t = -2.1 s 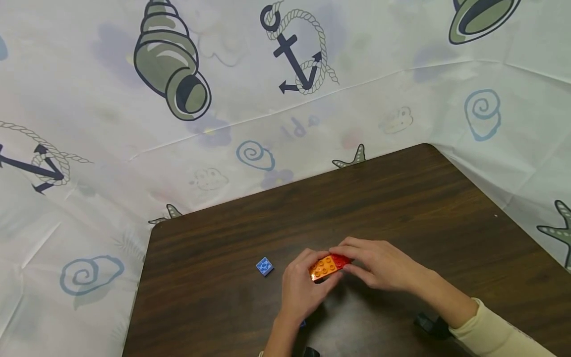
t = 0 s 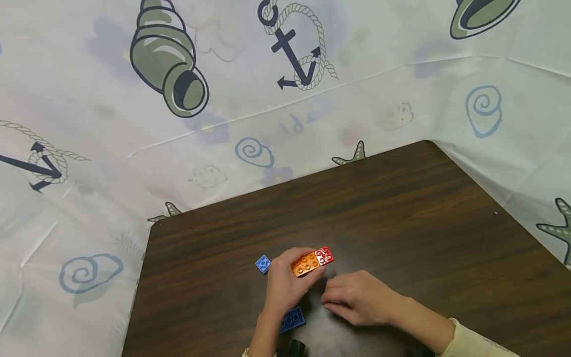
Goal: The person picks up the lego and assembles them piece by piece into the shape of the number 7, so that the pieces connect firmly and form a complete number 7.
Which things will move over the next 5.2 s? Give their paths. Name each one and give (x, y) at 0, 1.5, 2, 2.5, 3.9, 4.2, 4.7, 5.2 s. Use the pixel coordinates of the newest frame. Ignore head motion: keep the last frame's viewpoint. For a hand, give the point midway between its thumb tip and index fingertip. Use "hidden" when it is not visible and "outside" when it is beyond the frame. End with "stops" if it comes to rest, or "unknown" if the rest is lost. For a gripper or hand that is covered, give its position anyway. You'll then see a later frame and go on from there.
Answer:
long blue lego brick: (292, 319) (293, 320) (302, 320) (309, 315) (310, 312) (312, 309) stops
right hand: (316, 306) (290, 325) (297, 324) (305, 312) (304, 313) (305, 309) (306, 300) (302, 303)

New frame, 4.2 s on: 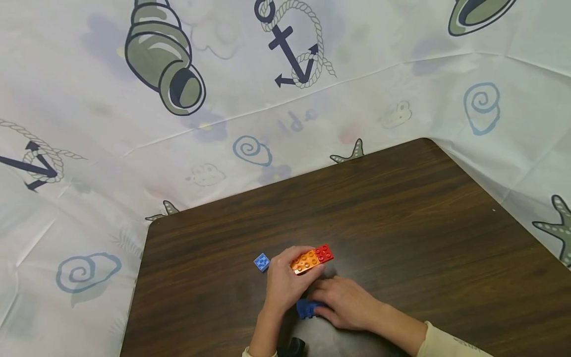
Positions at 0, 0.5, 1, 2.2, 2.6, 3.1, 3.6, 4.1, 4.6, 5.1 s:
long blue lego brick: (310, 308) (311, 305) (312, 304) (314, 303) (317, 301) (336, 273) (334, 243) (316, 259) stops
right hand: (303, 307) (304, 299) (300, 301) (302, 306) (305, 302) (323, 273) (323, 244) (305, 261) (307, 246) (307, 246)

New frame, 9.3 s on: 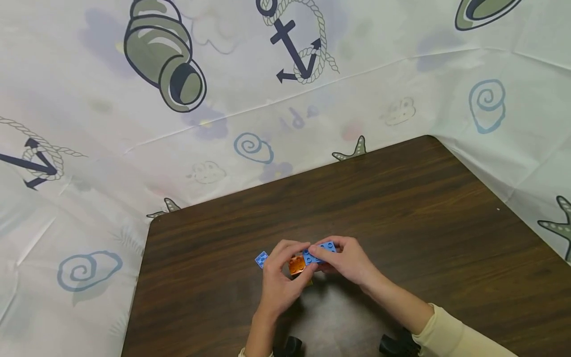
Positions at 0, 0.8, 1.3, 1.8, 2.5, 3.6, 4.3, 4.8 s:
right hand: (304, 249) (310, 245) (309, 248) (307, 247) (304, 248) (306, 247) (312, 244) (317, 241)

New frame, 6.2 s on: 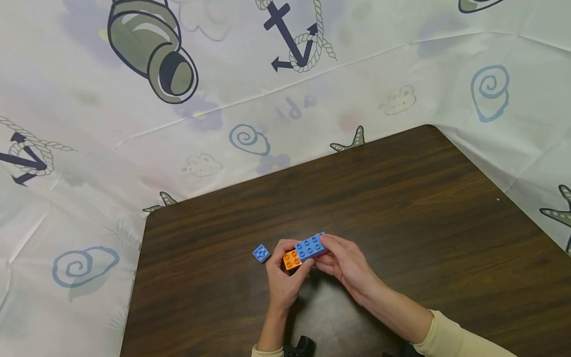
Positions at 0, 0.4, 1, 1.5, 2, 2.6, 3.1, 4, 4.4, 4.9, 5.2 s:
left hand: (300, 250) (298, 250) (301, 252) (299, 250) (293, 249) (292, 249) (292, 245) (291, 247) (292, 247) (292, 249) (286, 248)
right hand: (310, 237) (309, 237) (298, 243) (297, 242) (298, 242) (298, 240) (301, 237) (297, 242) stops

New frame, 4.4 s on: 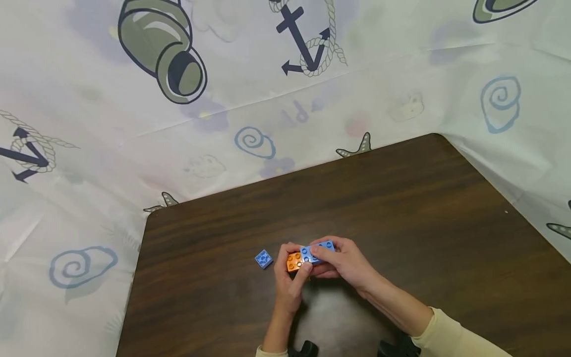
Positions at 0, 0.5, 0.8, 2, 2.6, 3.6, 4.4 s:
left hand: (298, 253) (298, 255) (292, 254) (291, 256) (291, 256) (274, 251) (265, 255)

